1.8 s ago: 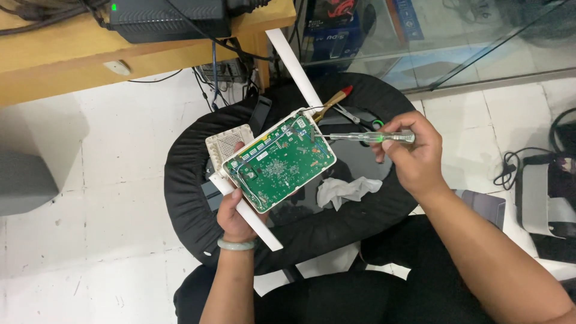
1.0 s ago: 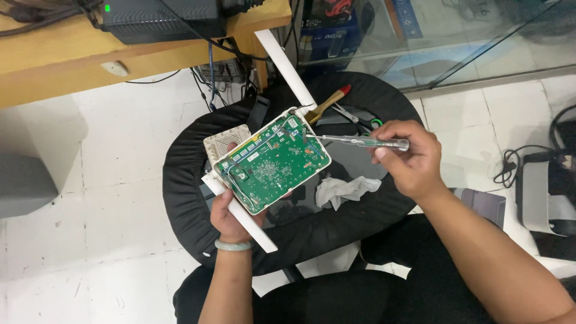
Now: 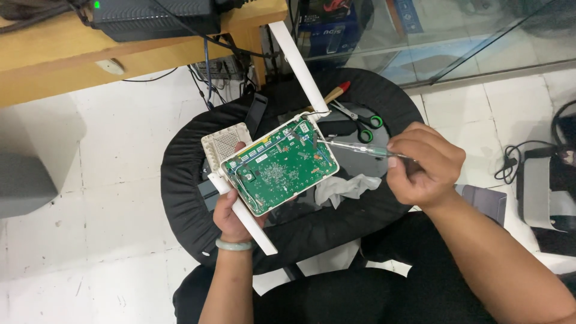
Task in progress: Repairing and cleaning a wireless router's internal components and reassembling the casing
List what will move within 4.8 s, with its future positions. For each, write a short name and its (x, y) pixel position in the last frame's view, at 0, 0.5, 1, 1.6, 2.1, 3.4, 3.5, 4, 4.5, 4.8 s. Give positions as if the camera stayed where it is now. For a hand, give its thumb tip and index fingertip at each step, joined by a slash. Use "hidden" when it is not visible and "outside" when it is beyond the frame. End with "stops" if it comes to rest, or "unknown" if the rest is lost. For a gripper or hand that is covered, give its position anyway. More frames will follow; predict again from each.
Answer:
white router with exposed green circuit board: (280, 165) (278, 165) (282, 164) (305, 170) (303, 170) (301, 175) (299, 172) stops
clear-handled tester screwdriver: (367, 150) (353, 152) (365, 110) (355, 167) (343, 174) (339, 201) (336, 209) (341, 213) (387, 168) (393, 154)
left hand: (236, 192)/(239, 139) (232, 194)/(238, 140) (241, 191)/(241, 140) (272, 196)/(269, 149) (271, 195)/(266, 147) (270, 207)/(259, 159) (270, 207)/(256, 158) (266, 208)/(253, 155) (263, 205)/(251, 153) (263, 204)/(251, 152)
right hand: (386, 151)/(386, 149) (375, 147)/(371, 148) (380, 134)/(372, 115) (345, 144)/(340, 134) (344, 149)/(341, 145) (344, 157)/(340, 160) (337, 166)/(336, 167) (336, 167)/(332, 165) (349, 155)/(353, 147) (350, 148)/(353, 146)

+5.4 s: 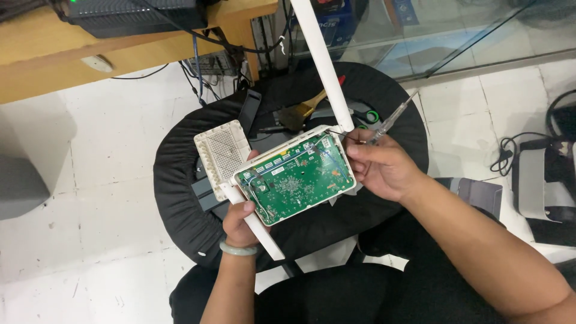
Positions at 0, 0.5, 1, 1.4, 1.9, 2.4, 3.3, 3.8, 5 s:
white router with exposed green circuit board: (294, 176) (290, 172) (290, 170) (292, 170) (291, 168) stops
clear-handled tester screwdriver: (389, 123) (381, 106) (411, 142) (388, 127) (382, 123) (382, 124) (385, 128) (381, 128) (380, 121)
left hand: (253, 206)/(252, 150) (248, 202)/(246, 147) (251, 197)/(254, 150) (252, 198)/(249, 145) (253, 195)/(250, 143) (254, 194)/(251, 143) (248, 192)/(245, 141) (244, 187)/(245, 142) (245, 187)/(247, 144)
right hand: (349, 153)/(348, 148) (396, 114)/(402, 101) (448, 127)/(433, 125) (417, 112)/(404, 114) (391, 116)/(387, 113) (386, 120)/(380, 120) (392, 115)/(384, 120) (387, 118)/(379, 123) (390, 112)/(381, 113)

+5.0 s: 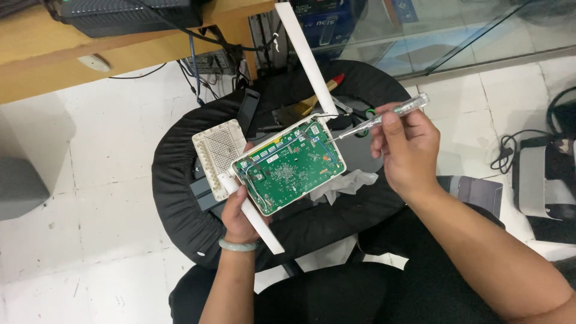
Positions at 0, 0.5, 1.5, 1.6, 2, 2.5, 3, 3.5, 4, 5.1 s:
white router with exposed green circuit board: (288, 166) (289, 165) (294, 168) (294, 168) (296, 170) (298, 172) (297, 170) (297, 171) (281, 161) (296, 165)
clear-handled tester screwdriver: (378, 120) (377, 119) (371, 120) (369, 121) (367, 120) (366, 120) (368, 119) (368, 119) (367, 124) hidden
left hand: (243, 187)/(245, 144) (244, 187)/(248, 144) (250, 186)/(254, 145) (250, 186)/(254, 145) (254, 187)/(258, 145) (252, 186)/(260, 145) (250, 185)/(259, 145) (249, 183)/(258, 143) (236, 178)/(244, 135) (256, 182)/(258, 142)
right hand: (388, 111)/(379, 111) (387, 111)/(377, 113) (381, 114)/(373, 113) (379, 115)/(371, 113) (377, 113)/(368, 113) (380, 109)/(366, 114) (382, 109)/(372, 112) (382, 111)/(371, 113) (375, 105)/(371, 117) (329, 145)/(326, 143)

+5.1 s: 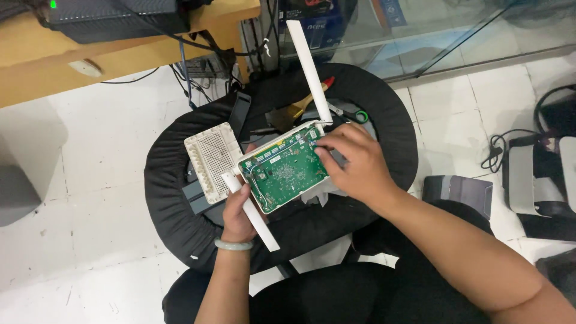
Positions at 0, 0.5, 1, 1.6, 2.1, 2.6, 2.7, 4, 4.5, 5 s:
left hand: (248, 184)/(250, 145) (268, 194)/(262, 152) (272, 195)/(264, 153) (272, 196)/(264, 154) (277, 198)/(265, 154) (273, 197)/(258, 153) (275, 198)/(259, 155) (265, 190)/(248, 153) (283, 197)/(265, 159) (278, 193)/(263, 161)

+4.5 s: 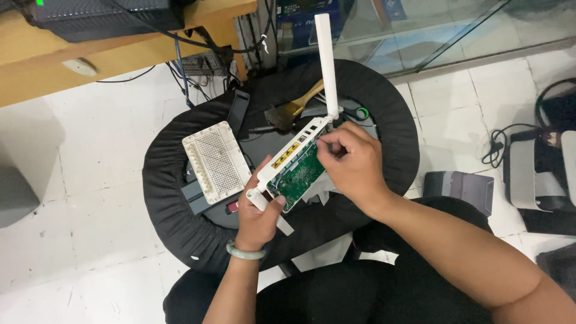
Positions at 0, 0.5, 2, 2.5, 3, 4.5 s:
white router with exposed green circuit board: (296, 166) (297, 171) (305, 182) (288, 195) (285, 197) (279, 207)
left hand: (283, 195)/(265, 156) (278, 191)/(263, 159) (268, 183)/(268, 153) (301, 193)/(297, 187) (295, 191)/(291, 187) (285, 214)/(284, 215)
right hand: (321, 141)/(321, 141) (322, 143)/(322, 147) (343, 146)/(316, 133) (312, 192)/(301, 155) (306, 202)/(295, 165) (309, 228)/(297, 196)

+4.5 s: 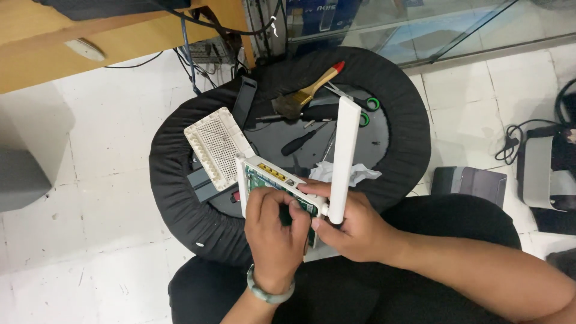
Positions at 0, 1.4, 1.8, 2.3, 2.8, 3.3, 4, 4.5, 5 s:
white router with exposed green circuit board: (284, 198) (289, 194) (285, 207) (287, 206) (300, 208) (304, 202) (328, 167) (324, 167) (323, 170)
left hand: (290, 205)/(289, 206) (301, 201)/(298, 203) (298, 205)/(294, 204) (298, 205)/(297, 203) (302, 196)/(299, 184) (277, 204)/(276, 201) (280, 202)/(256, 155) (282, 208)/(256, 158) (281, 214)/(254, 162)
right hand: (314, 220)/(302, 187) (316, 214)/(305, 180) (319, 208)/(304, 179) (322, 205)/(306, 178) (336, 195)/(322, 164) (344, 186)/(333, 154) (380, 137)/(357, 104) (365, 129)/(343, 106) (365, 127)/(343, 106)

